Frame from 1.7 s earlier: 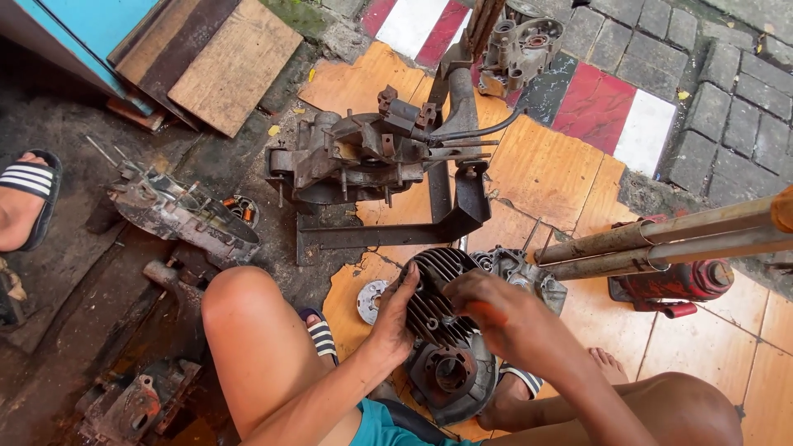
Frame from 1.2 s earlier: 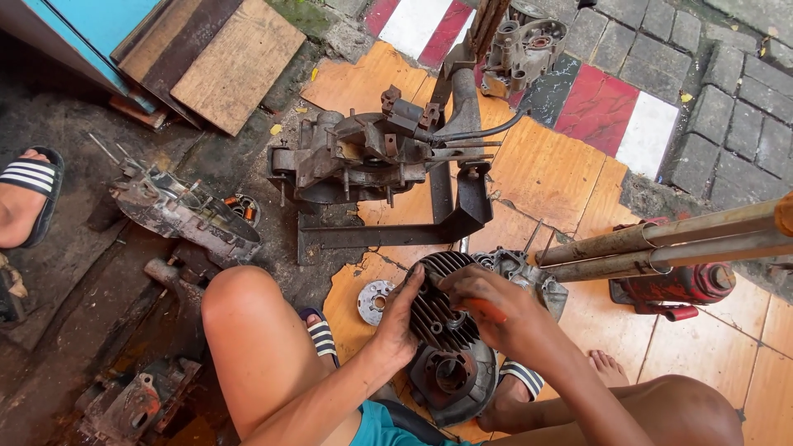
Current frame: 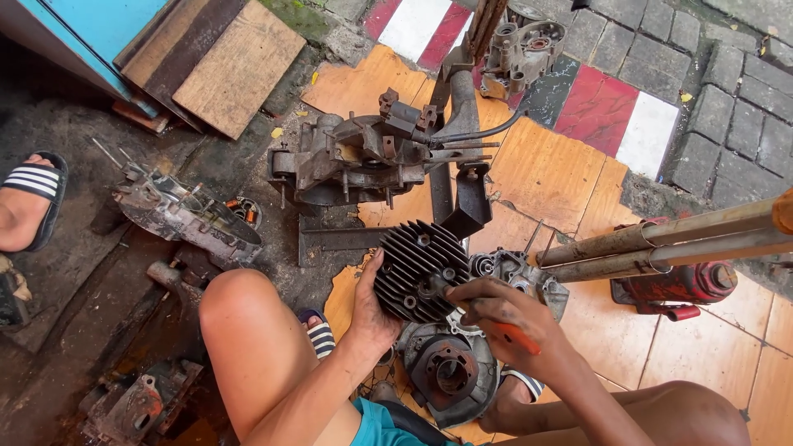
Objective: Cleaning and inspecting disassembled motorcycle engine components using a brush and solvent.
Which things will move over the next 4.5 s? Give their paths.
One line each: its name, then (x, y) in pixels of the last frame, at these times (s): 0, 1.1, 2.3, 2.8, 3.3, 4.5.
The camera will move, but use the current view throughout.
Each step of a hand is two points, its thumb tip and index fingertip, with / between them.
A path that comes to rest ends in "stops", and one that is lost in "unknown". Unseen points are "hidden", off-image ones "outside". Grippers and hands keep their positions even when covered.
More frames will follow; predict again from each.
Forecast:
black finned cylinder head: (421, 270) (419, 263) (425, 249) (428, 254) (419, 247) (416, 249)
brush with orange-tipped handle: (489, 318) (486, 315) (483, 307) (479, 315) (480, 308) (504, 293)
left hand: (379, 255)/(398, 248) (377, 253)/(397, 238) (382, 242)/(395, 235) (387, 242)/(400, 236) (374, 226)/(388, 222) (376, 241)/(385, 234)
right hand: (482, 332)/(468, 316) (460, 324)/(468, 296) (452, 305)/(465, 295) (449, 317)/(458, 307) (459, 316)/(449, 308) (478, 287)/(478, 285)

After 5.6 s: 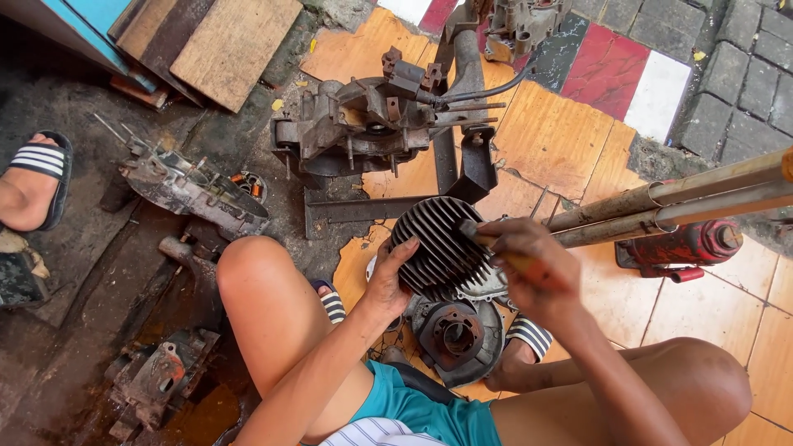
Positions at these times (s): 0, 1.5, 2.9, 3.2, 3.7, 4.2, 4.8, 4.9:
black finned cylinder head: (441, 248) (443, 252) (437, 251) (438, 250) (430, 252) (420, 250) stops
brush with orange-tipped handle: (508, 255) (519, 247) (514, 254) (505, 266) (577, 226) (575, 263) (558, 270) (560, 266)
left hand: (417, 238)/(413, 231) (425, 243)/(411, 233) (409, 243)/(412, 238) (406, 244)/(412, 240) (383, 233)/(400, 228) (372, 236)/(394, 227) (381, 237)/(399, 227) (381, 239)/(399, 229)
right hand: (491, 256)/(495, 252) (482, 239)/(496, 240) (482, 249)/(488, 246) (470, 258)/(476, 255) (564, 227)/(567, 223) (538, 265)/(543, 257) (524, 262)/(541, 255) (526, 257)/(542, 251)

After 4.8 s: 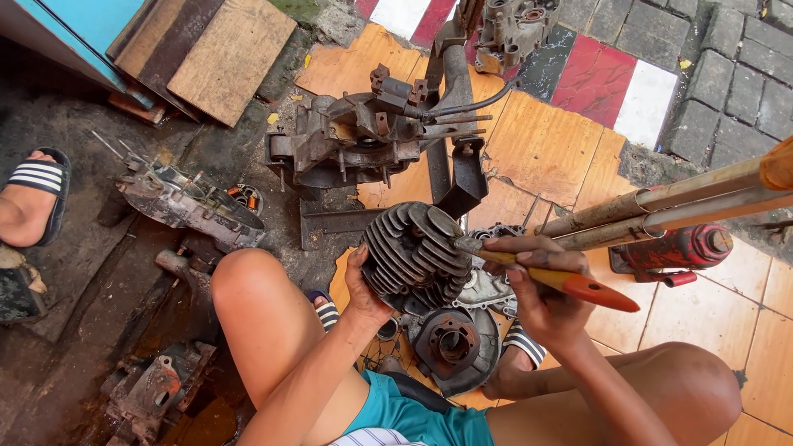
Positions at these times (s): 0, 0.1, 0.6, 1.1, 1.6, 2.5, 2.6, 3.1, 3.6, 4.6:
black finned cylinder head: (416, 256) (418, 258) (438, 270) (427, 260) (387, 248) (344, 253) (346, 250) (368, 218) (376, 223) (379, 226)
brush with orange-tipped handle: (545, 273) (547, 269) (523, 276) (525, 268) (524, 249) (416, 247) (395, 248) (386, 238) (396, 238) (396, 232)
left hand: (376, 245)/(394, 234) (376, 247)/(395, 237) (402, 258)/(418, 244) (382, 244)/(401, 237) (347, 231)/(360, 223) (323, 250)/(330, 257) (325, 247)/(332, 255) (366, 214)/(357, 219) (375, 224)/(371, 228) (374, 279)/(360, 260)
right hand: (512, 265)/(528, 259) (514, 261)/(530, 255) (486, 261)/(506, 262) (501, 258)/(518, 255) (499, 243)/(514, 239) (410, 253)/(404, 245) (387, 253)/(381, 245) (373, 259)/(380, 222) (373, 264)/(391, 228) (377, 264)/(389, 226)

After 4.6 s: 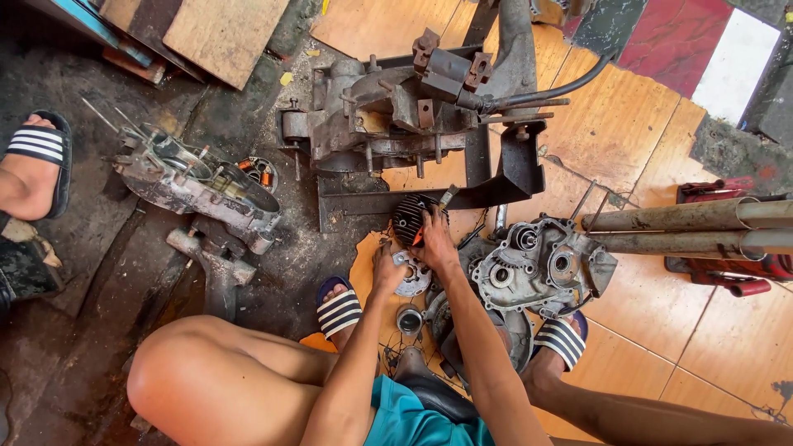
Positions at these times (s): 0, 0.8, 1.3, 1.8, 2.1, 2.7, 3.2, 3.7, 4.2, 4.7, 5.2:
black finned cylinder head: (416, 219) (422, 220) (428, 222) (436, 234) stops
brush with orange-tipped handle: (432, 218) (434, 221) (447, 216) (484, 247) (479, 281) (520, 314) (531, 298) (502, 285) (477, 233) (461, 215) (459, 201)
round stator plate with coils and wires: (410, 274) (403, 275) (382, 270) (406, 267) (440, 288) (468, 306) (474, 311) (457, 292) (434, 226) (422, 194) (420, 175)
left hand: (404, 266)/(389, 243) (404, 303)/(396, 249) (396, 291)/(369, 247) (421, 292)/(408, 256) (411, 270)/(438, 258) (434, 249)/(446, 258) (490, 308)/(476, 301) (471, 304)/(456, 275) (441, 236)/(409, 208) (421, 201)/(377, 176) (423, 185)/(374, 162)
right hand: (409, 253)/(424, 211) (417, 256)/(426, 215) (423, 245)/(432, 221) (467, 239)/(467, 230) (468, 265)/(458, 250) (515, 312)/(507, 280) (526, 305)/(512, 278) (482, 293)/(493, 259) (457, 236)/(477, 205) (443, 203)/(467, 173) (438, 183)/(464, 155)

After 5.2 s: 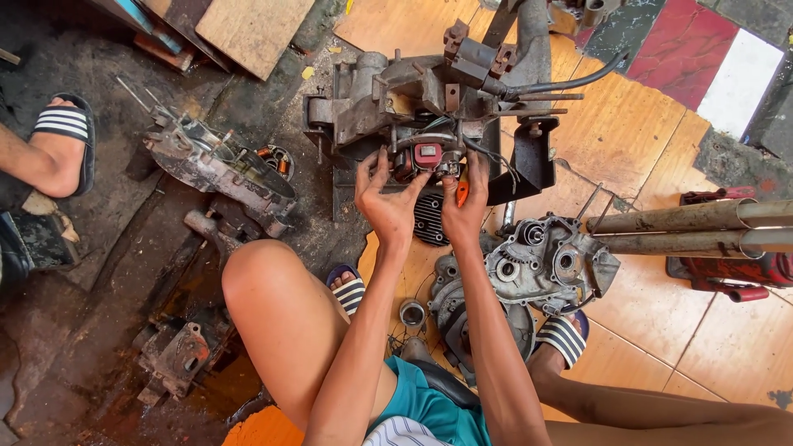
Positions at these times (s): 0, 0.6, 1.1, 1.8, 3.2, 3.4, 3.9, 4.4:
brush with orange-tipped handle: (463, 190) (472, 196) (506, 259) (515, 282) (597, 327) (544, 343) (549, 335) (540, 329)
round stator plate with coils and wires: (429, 159) (434, 165) (448, 239) (453, 255) (446, 243) (445, 236) (446, 234) (444, 225)
left hand: (430, 172)/(384, 148) (439, 184)/(392, 156) (462, 243)/(440, 215) (452, 238)/(449, 236) (430, 259)/(434, 215) (447, 256)/(435, 215) (449, 261)/(435, 219) (441, 260)/(427, 215)
right hand: (444, 172)/(470, 147) (453, 180)/(469, 157) (493, 238)/(484, 225) (492, 260)/(491, 236) (603, 340)/(602, 316) (551, 357)/(530, 336) (546, 331)/(533, 323) (529, 329)/(524, 322)

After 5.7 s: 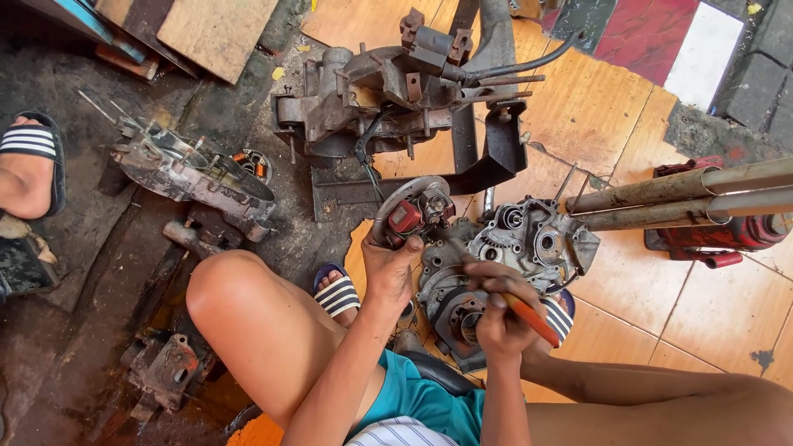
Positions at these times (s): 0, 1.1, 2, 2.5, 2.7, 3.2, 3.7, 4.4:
brush with orange-tipped handle: (502, 291) (555, 265) (473, 255) (428, 254) (406, 244) (389, 248) (385, 238) (385, 218)
round stator plate with coils and wires: (414, 213) (421, 223) (437, 242) (372, 240) (366, 249) (364, 247) (368, 247) (367, 241)
left hand: (427, 236)/(402, 206) (398, 225)/(398, 207) (435, 219)/(431, 219) (388, 229)/(363, 220) (384, 237)/(353, 233) (379, 238)/(348, 234) (374, 239)/(355, 240) (395, 224)/(376, 223)
right hand: (495, 300)/(488, 288) (544, 273)/(545, 264) (446, 264)/(441, 248) (423, 255)/(422, 257) (397, 249)/(409, 240) (395, 268)/(401, 251) (383, 268)/(395, 244) (457, 320)/(502, 299)

